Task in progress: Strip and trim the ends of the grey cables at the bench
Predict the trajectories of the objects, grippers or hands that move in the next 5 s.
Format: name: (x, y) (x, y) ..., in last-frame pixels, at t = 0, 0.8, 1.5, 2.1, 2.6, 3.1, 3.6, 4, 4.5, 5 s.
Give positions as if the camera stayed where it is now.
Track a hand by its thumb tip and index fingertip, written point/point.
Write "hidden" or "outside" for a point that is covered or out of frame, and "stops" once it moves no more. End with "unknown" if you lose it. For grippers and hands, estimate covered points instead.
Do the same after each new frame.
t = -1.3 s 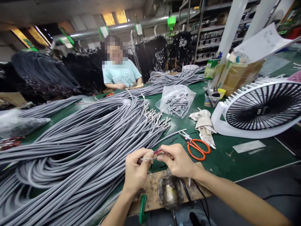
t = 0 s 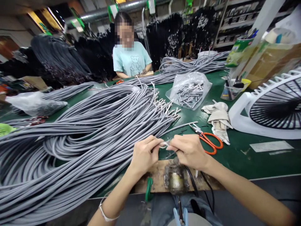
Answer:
orange-handled scissors: (207, 140) (207, 140) (192, 133) (165, 144) (166, 149) (168, 139) (166, 145) (170, 144) (168, 140) (165, 141)
grey cable: (160, 145) (158, 140) (144, 140) (145, 141) (150, 145) (138, 141) (144, 145) (147, 143) (151, 144) (146, 146)
left hand: (160, 145)/(165, 145) (158, 140)/(160, 141) (146, 142)/(146, 138) (146, 146)/(149, 136) (151, 148)/(155, 143) (139, 143)/(144, 141) (149, 146)/(149, 143) (151, 147)/(147, 138) (155, 143)/(158, 138) (145, 146)/(147, 145)
right hand: (172, 144)/(173, 151) (173, 149)/(177, 152) (189, 135)/(191, 132) (156, 143)/(162, 141) (153, 151)/(163, 152) (168, 137)/(167, 135) (166, 143)/(163, 141) (161, 140)/(169, 146) (154, 144)/(165, 142) (151, 145)/(162, 144)

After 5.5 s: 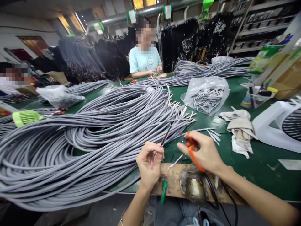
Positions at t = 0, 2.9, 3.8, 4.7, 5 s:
orange-handled scissors: (192, 148) (201, 147) (188, 152) (183, 159) (189, 157)
grey cable: (157, 152) (175, 154) (161, 148) (163, 150) (164, 150)
left hand: (162, 150)/(162, 154) (156, 161)/(147, 151) (163, 150)/(165, 149) (167, 153)/(168, 150) (168, 153)/(168, 150)
right hand: (182, 144)/(191, 146) (185, 144)/(193, 144) (178, 150)/(191, 154) (179, 155)/(182, 157) (180, 148)/(189, 158)

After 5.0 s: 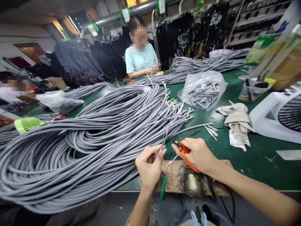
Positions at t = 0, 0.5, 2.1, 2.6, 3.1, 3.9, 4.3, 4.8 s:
orange-handled scissors: (185, 153) (186, 141) (193, 141) stops
right hand: (176, 145)/(185, 154) (188, 141)/(188, 141) outside outside outside outside outside outside

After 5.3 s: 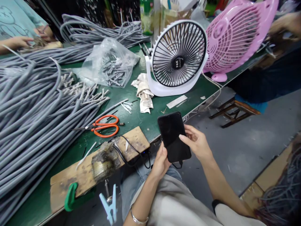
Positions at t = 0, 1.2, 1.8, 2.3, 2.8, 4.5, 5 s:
black smartphone: (174, 137) (175, 137) (175, 138) (175, 137) (204, 111) hidden (197, 89)
left hand: (166, 147)/(168, 137) (167, 147)/(167, 136) (167, 147)/(169, 136) (167, 146)/(168, 137) (181, 144)/(189, 141) unknown
right hand: (180, 137)/(180, 126) (179, 146)/(182, 124) (182, 143)/(181, 124) (190, 146)/(183, 140) (226, 115)/(206, 116) (112, 127)/(111, 128) (133, 108)/(135, 108)

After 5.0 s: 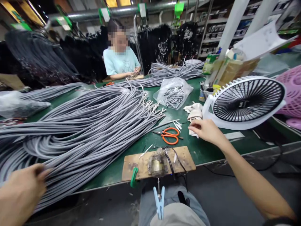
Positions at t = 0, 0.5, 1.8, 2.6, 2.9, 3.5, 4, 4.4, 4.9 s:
grey cable: (84, 157) (117, 146) (147, 141) (143, 140) (142, 140) (142, 142) stops
thin black pick tool: (190, 127) hidden (166, 128) (157, 138) (160, 139) (159, 139) (158, 143) (157, 145) (157, 141)
right hand: (188, 128)/(188, 129) (193, 141)/(188, 140) (151, 128)/(153, 133) (155, 130)/(153, 128) (153, 136)/(153, 138) (152, 137)/(153, 141) (151, 139)/(151, 143) (151, 141)/(151, 143) (152, 138)/(150, 141)

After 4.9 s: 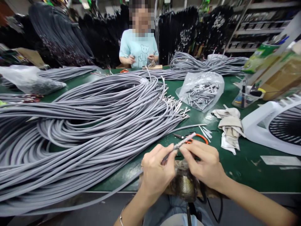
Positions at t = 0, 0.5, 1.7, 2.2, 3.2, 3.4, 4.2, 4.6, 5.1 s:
grey cable: (170, 153) (169, 153) (170, 146) (172, 149) (173, 151) (173, 152) (168, 148) (170, 149) (171, 150)
left hand: (174, 151)/(176, 148) (172, 152)/(175, 149) (168, 150)/(170, 146) (170, 151)/(173, 148) (174, 152)/(175, 151) (174, 152)/(176, 151) (170, 151)/(172, 144) stops

